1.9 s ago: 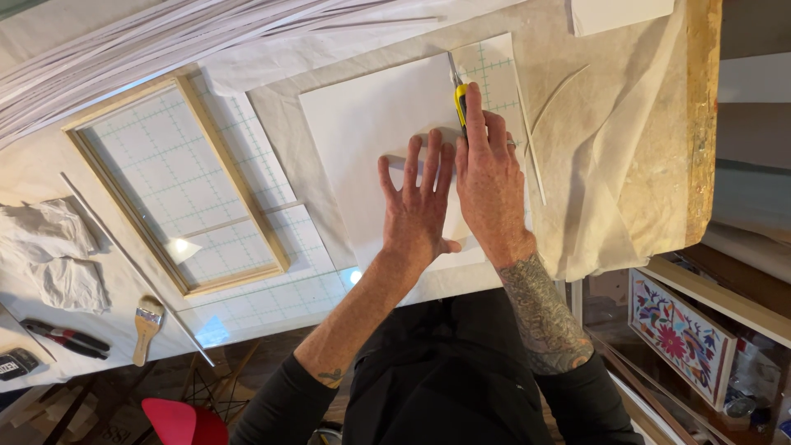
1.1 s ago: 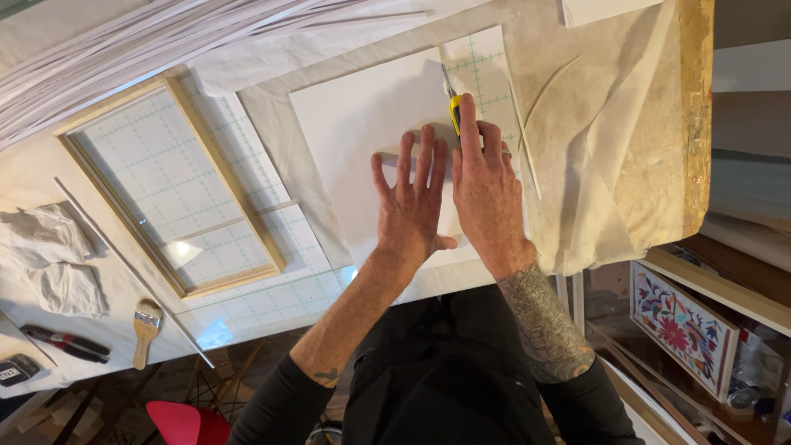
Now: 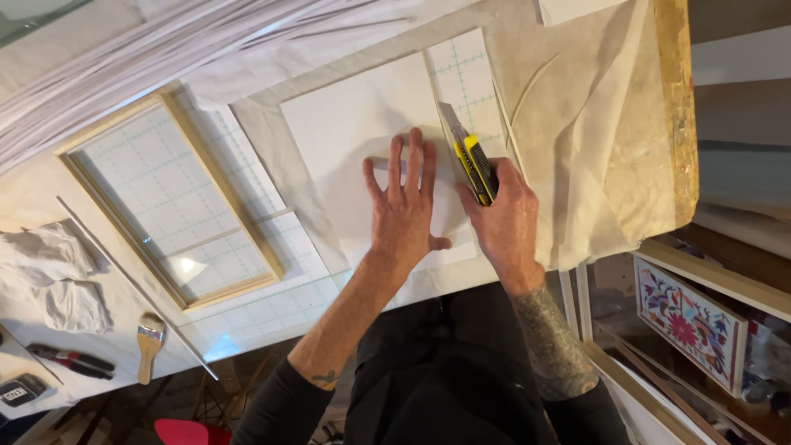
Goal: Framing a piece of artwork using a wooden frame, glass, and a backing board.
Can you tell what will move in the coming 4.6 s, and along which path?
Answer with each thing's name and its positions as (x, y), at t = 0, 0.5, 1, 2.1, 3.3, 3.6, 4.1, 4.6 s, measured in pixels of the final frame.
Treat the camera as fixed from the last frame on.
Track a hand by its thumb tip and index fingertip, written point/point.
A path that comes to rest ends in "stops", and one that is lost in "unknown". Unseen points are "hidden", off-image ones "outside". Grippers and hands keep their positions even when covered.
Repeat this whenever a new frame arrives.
yellow and black utility knife: (470, 158) (468, 149) (469, 134) (456, 128) (453, 117) (448, 112) (486, 79) (463, 69)
thin white paper offcut: (450, 155) (448, 156) (448, 146) hidden hidden hidden (455, 100) (439, 95)
right hand: (461, 185)/(484, 169) (461, 176)/(482, 159) (461, 159)/(484, 144) (468, 149)/(479, 144) (444, 143)/(465, 132) (454, 135)/(468, 125) (482, 111)/(498, 105) (444, 101)/(466, 102)

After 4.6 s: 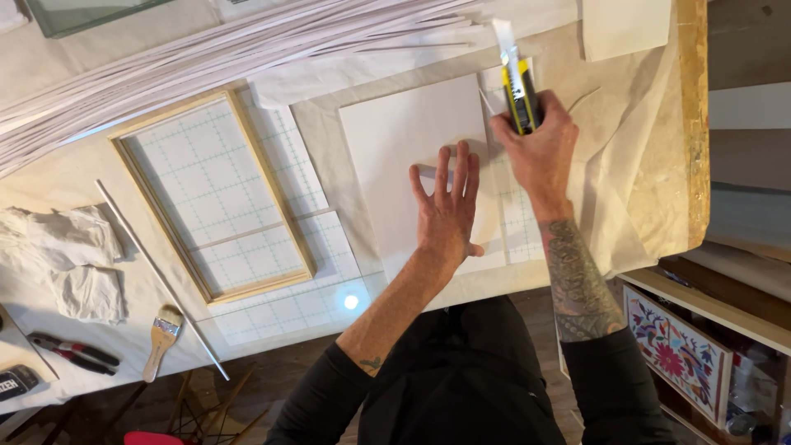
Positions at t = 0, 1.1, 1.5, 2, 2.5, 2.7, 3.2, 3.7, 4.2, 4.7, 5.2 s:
yellow and black utility knife: (518, 87) (503, 112) (488, 110) (484, 109) (484, 106) (483, 106) (515, 130) (515, 93) (574, 51) (556, 173) (538, 181)
yellow and pink artwork print with white back: (423, 166) (427, 163) (426, 163) (428, 162) (429, 160) (427, 160) (428, 157) (428, 160) (428, 161) (444, 158) (426, 180)
thin white paper offcut: (492, 109) (600, 138) (600, 138) (600, 138) (600, 138) (600, 138) hidden hidden hidden hidden hidden
thin white paper offcut: hidden hidden hidden hidden hidden hidden hidden (502, 93) (558, 72) hidden hidden
left hand: (477, 259)/(470, 157) (478, 193)/(468, 102) (473, 188)/(471, 99) (472, 177)/(474, 98) (468, 184)/(475, 96) (471, 187)/(473, 97) (478, 192)/(471, 95) (478, 194)/(469, 96) (479, 198)/(469, 99) (462, 171)/(442, 114) (393, 218)/(361, 189)
right hand: (498, 114)/(518, 116) (510, 135)/(544, 74) (503, 140)/(520, 78) (502, 142)/(515, 79) (504, 149)/(515, 82) (504, 150)/(515, 83) (525, 157)/(560, 90) (507, 101)/(530, 82) (558, 67)/(584, 46) (556, 190)/(590, 151) (489, 213)/(499, 180)

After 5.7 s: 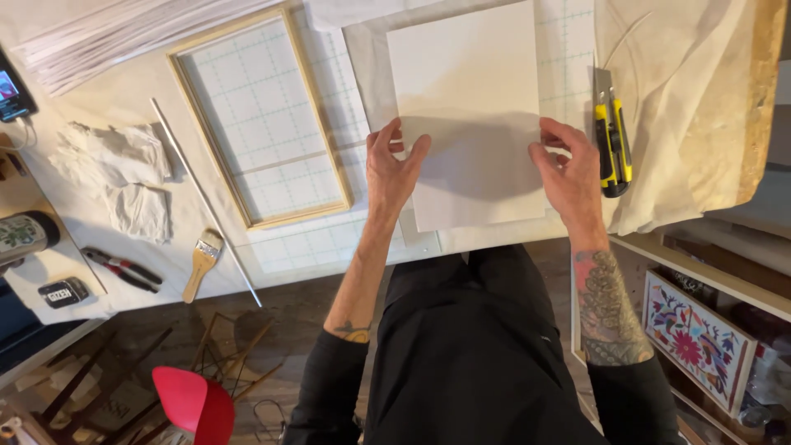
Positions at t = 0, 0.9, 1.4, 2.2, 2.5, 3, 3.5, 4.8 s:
yellow and pink artwork print with white back: (471, 121) (489, 92) (359, 190) (327, 319) (321, 318) (315, 319) (325, 319) (454, 169)
left hand: (427, 140)/(397, 120) (335, 169)/(340, 115) (288, 273)/(285, 215) (315, 382)/(297, 328) (313, 381)/(299, 328) (301, 381)/(290, 329) (306, 382)/(291, 329) (418, 207)/(390, 189)
right hand: (533, 148)/(540, 122) (647, 164)/(650, 126) (483, 222)/(476, 187) (379, 309)/(355, 278) (367, 306)/(347, 279) (356, 298)/(337, 272) (365, 299)/(348, 271) (519, 166)/(519, 136)

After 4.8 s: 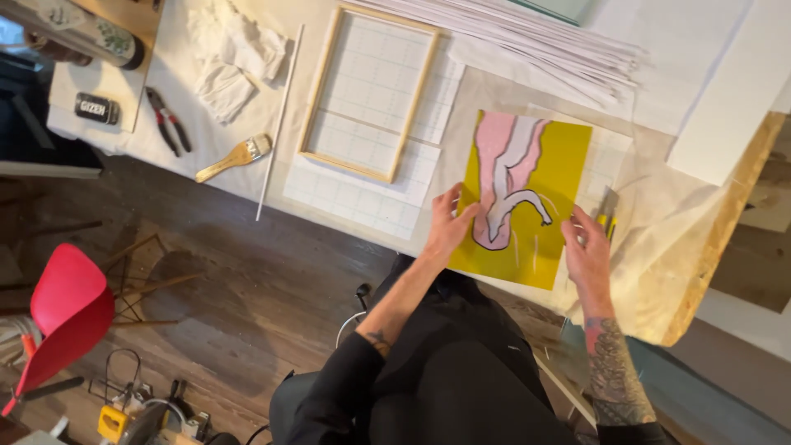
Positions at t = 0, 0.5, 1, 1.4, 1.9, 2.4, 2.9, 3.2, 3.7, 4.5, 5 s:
yellow and pink artwork print with white back: (520, 198) (510, 178) (494, 158) stops
light wooden picture frame with glass: (371, 94) (371, 94) (371, 94) (408, 120) (402, 109) (342, 65) (127, 44) (35, 63) (75, 65) (366, 114) (373, 96)
left hand: (478, 207)/(460, 183) (481, 190)/(461, 169) (310, 99)/(304, 85) (320, 92)/(316, 74) (319, 90)/(309, 71) (230, 74)/(223, 41) outside outside outside (304, 141)/(305, 124) (314, 121)/(317, 105)
right hand: (566, 223)/(575, 206) (541, 206)/(552, 196) (418, 132)/(432, 123) (397, 113)/(413, 97) (393, 113)/(408, 91) (360, 45)/(358, 14) outside outside (85, 15)/outside (399, 131)/(405, 106) (404, 125)/(408, 100)

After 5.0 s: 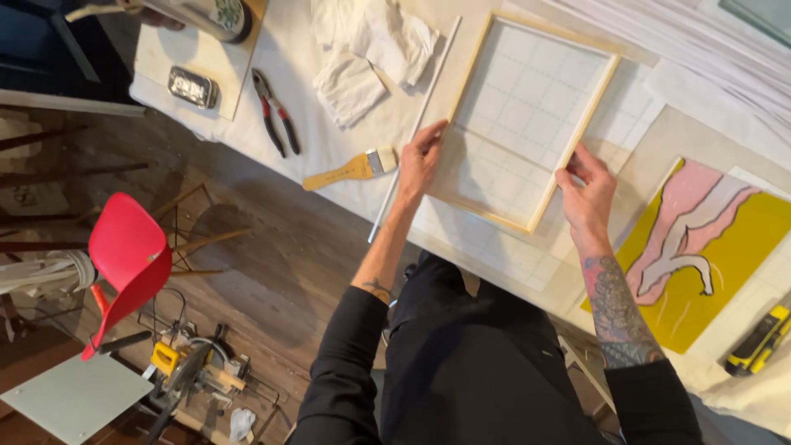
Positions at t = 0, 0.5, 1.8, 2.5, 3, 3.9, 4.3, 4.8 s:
flat wooden-handled brush: (353, 168) (357, 171) (573, 227) (595, 152) (675, 30) hidden hidden (502, 235)
left hand: (439, 141)/(445, 120) (373, 174)/(375, 136) (478, 285)/(481, 269) (469, 307)/(468, 291) (465, 314)/(464, 301) (455, 318)/(453, 305) stops
right hand: (559, 172)/(573, 141) (566, 167)/(586, 144) (581, 211)/(568, 196) (604, 161)/(581, 154) (640, 45)/(631, 30) (546, 121)/(528, 114) (531, 114)/(521, 109) (494, 233)/(476, 233)

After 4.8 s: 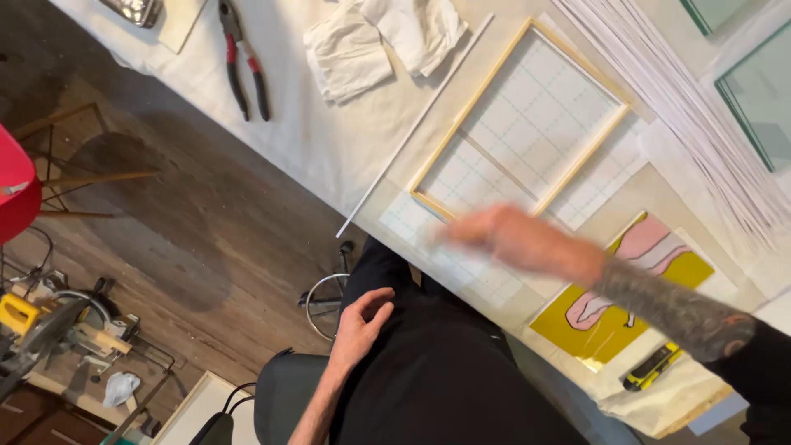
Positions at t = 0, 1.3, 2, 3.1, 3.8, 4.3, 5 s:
light wooden picture frame with glass: (519, 129) (519, 129) (544, 128) (542, 6) hidden hidden (342, 97)
flat wooden-handled brush: (451, 232) (591, 176) (586, 242) (629, 192) hidden hidden (789, 264)
left hand: (390, 308)/(391, 293) (385, 300)/(387, 286) (441, 140)/(441, 111) (372, 110)/(377, 54) unknown
right hand: (460, 242)/(440, 236) (609, 194)/(591, 181) (584, 203)/(567, 203) (595, 156)/(630, 107) unknown

